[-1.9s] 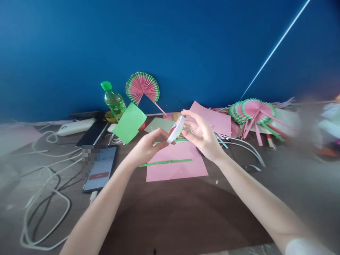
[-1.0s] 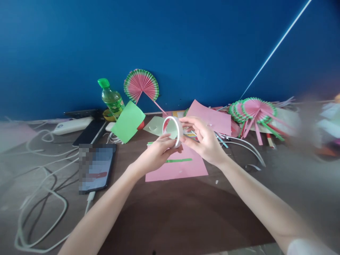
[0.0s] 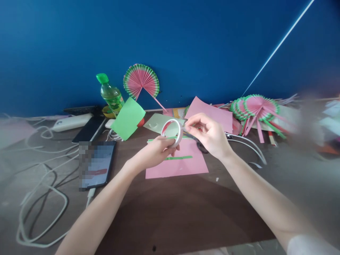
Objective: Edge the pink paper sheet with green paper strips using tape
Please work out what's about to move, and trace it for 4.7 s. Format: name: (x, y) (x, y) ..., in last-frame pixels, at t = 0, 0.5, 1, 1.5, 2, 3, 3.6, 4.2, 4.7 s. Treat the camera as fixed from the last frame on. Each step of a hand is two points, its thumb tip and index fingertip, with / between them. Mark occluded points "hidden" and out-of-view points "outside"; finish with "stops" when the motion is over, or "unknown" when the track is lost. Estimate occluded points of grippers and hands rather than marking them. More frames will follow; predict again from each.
white tape roll: (172, 133) (171, 138) (171, 139) (171, 140) (169, 134) (164, 135) (136, 139) stops
piece of white tape: hidden hidden hidden hidden hidden (208, 147) (177, 136) (178, 142) (183, 153)
left hand: (175, 148)/(177, 153) (172, 139)/(175, 145) (168, 141)/(175, 147) (172, 146)/(176, 151) (170, 146)/(169, 155) (160, 132)/(167, 137) (150, 140)/(149, 138) (170, 145)/(169, 148) (174, 151)/(174, 155)
right hand: (186, 127)/(187, 127) (190, 124)/(192, 126) (191, 122)/(193, 124) (186, 130)/(191, 129) (185, 131)/(190, 129) (208, 122)/(210, 124) (185, 128)/(190, 129) (182, 139)/(186, 139) (189, 137)/(191, 139)

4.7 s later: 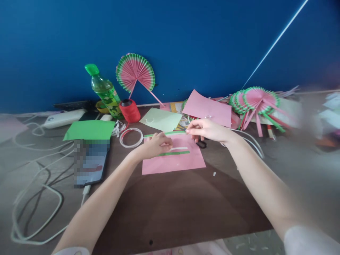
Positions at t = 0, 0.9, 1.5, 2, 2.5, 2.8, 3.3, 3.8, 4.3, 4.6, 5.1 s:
green paper strip: (166, 154) (173, 153) stops
right hand: (186, 132)/(188, 134) (187, 135)/(189, 137) (187, 135)/(189, 137) (190, 146)/(191, 147) (193, 150)/(190, 150) (189, 154)/(190, 151) stops

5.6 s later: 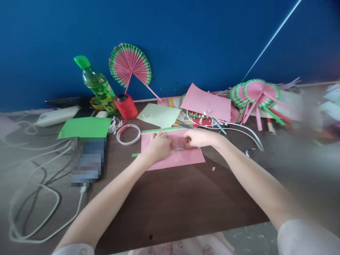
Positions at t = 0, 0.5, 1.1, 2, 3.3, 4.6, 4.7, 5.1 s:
white tape roll: (129, 134) (129, 134) (129, 134) (129, 134) (130, 133) (163, 122) stops
green paper strip: (173, 150) (172, 150) (170, 150) (172, 150) (166, 146) stops
left hand: (171, 148)/(170, 148) (172, 146)/(167, 148) (171, 145)/(165, 148) (172, 147)/(164, 146) (136, 139)/(133, 137) (172, 133)/(167, 117) stops
right hand: (189, 147)/(190, 147) (188, 147)/(189, 147) (187, 148)/(189, 147) (190, 143)/(188, 144) (184, 143)/(183, 143) (170, 130)/(168, 127) (170, 130)/(166, 125) (171, 130)/(165, 125)

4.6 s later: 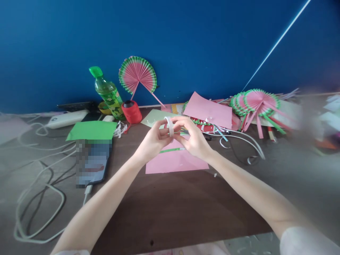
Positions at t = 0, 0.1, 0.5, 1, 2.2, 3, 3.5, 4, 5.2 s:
white tape roll: (168, 127) (169, 127) (169, 127) (167, 128) (167, 125) (164, 131) (164, 130) (163, 128) (158, 128)
left hand: (176, 138)/(171, 123) (176, 138)/(171, 123) (176, 139)/(171, 122) (176, 139)/(171, 122) (170, 135)/(168, 129) (164, 127)/(163, 126) (169, 135)/(166, 123) (169, 132)/(164, 119) (158, 124)/(160, 121)
right hand: (175, 135)/(173, 132) (175, 135)/(171, 130) (175, 135)/(170, 130) (175, 135)/(173, 132) (175, 132)/(176, 135) (174, 137)/(174, 140) (174, 136)/(174, 135) (176, 138)/(177, 139) (172, 143)/(170, 146)

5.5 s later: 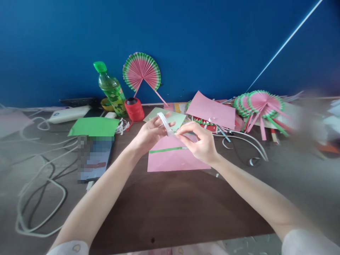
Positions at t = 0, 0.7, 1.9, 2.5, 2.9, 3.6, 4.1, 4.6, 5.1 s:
white tape roll: (164, 124) (171, 132) (144, 134) (142, 132) stops
piece of white tape: hidden (179, 129) (174, 134) (171, 136) (173, 140) (172, 146) stops
left hand: (167, 131)/(168, 115) (174, 132)/(184, 128) (151, 134)/(151, 135) (167, 140)/(165, 141) (163, 144)/(164, 147) (166, 148)/(164, 149) (169, 148)/(167, 149) stops
right hand: (180, 136)/(178, 137) (184, 129)/(186, 126) (179, 131)/(180, 130) (178, 132)/(178, 131) (178, 135)/(177, 137) (180, 139)/(178, 140) (180, 138)/(178, 140) (180, 139)/(179, 140) (180, 143)/(178, 144)

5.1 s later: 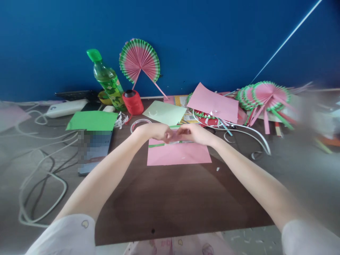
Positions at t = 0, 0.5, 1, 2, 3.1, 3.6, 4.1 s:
white tape roll: (141, 125) (141, 125) (141, 125) (167, 121) (167, 129) (169, 132) (167, 133)
left hand: (167, 143)/(167, 143) (166, 142)/(167, 143) (157, 135)/(157, 136) (163, 132)/(160, 133) (173, 140)/(178, 128) (171, 136)/(178, 134) (166, 134)/(172, 140)
right hand: (179, 137)/(177, 138) (178, 141)/(178, 140) (180, 141)/(181, 140) (180, 124)/(174, 114) (175, 130)/(180, 129) (174, 129)/(183, 123) (172, 134)/(180, 126)

